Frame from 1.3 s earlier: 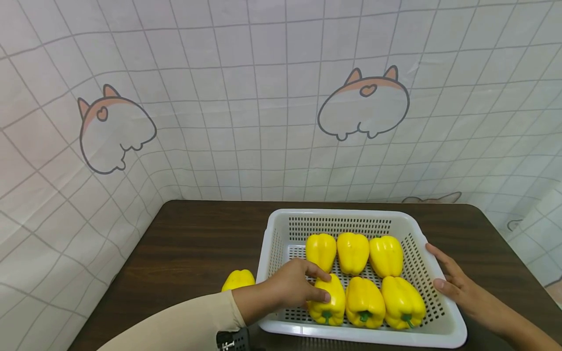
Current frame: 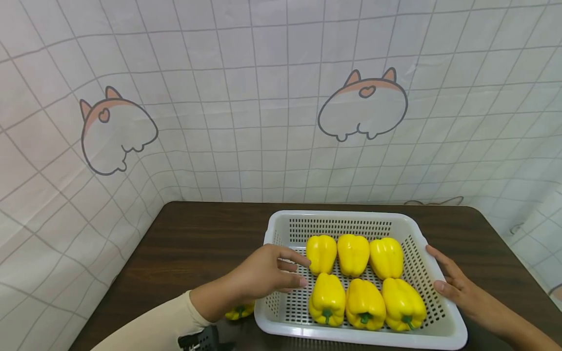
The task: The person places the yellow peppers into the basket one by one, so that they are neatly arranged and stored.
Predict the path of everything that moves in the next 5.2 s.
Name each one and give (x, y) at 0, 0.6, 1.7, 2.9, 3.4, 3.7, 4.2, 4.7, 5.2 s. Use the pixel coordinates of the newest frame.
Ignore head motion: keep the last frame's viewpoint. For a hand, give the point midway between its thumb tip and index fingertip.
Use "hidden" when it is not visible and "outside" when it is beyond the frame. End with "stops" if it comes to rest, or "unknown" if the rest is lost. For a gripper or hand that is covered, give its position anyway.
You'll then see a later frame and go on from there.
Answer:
yellow bell pepper: (240, 310) (240, 310) (240, 310) (240, 293) (239, 274) (242, 266) (258, 260) (274, 260) (289, 262)
left hand: (306, 271) (270, 254) (236, 266) (237, 277) (233, 260) (234, 250) (245, 244) (265, 246) (283, 249)

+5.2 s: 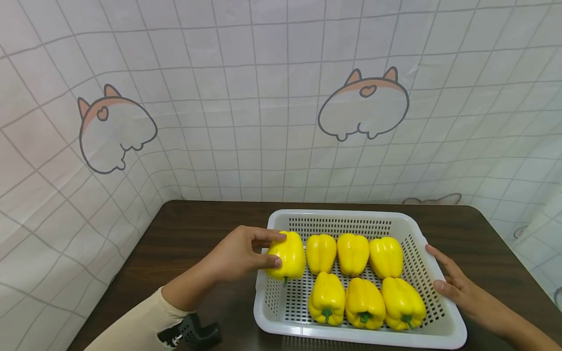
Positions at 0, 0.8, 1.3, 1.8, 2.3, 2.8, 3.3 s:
yellow bell pepper: (286, 255) (297, 264) (300, 267) (301, 269) (301, 271) (303, 276) (303, 276)
left hand: (282, 248) (297, 256) (300, 259) (301, 263) (301, 263) (302, 266) (303, 267)

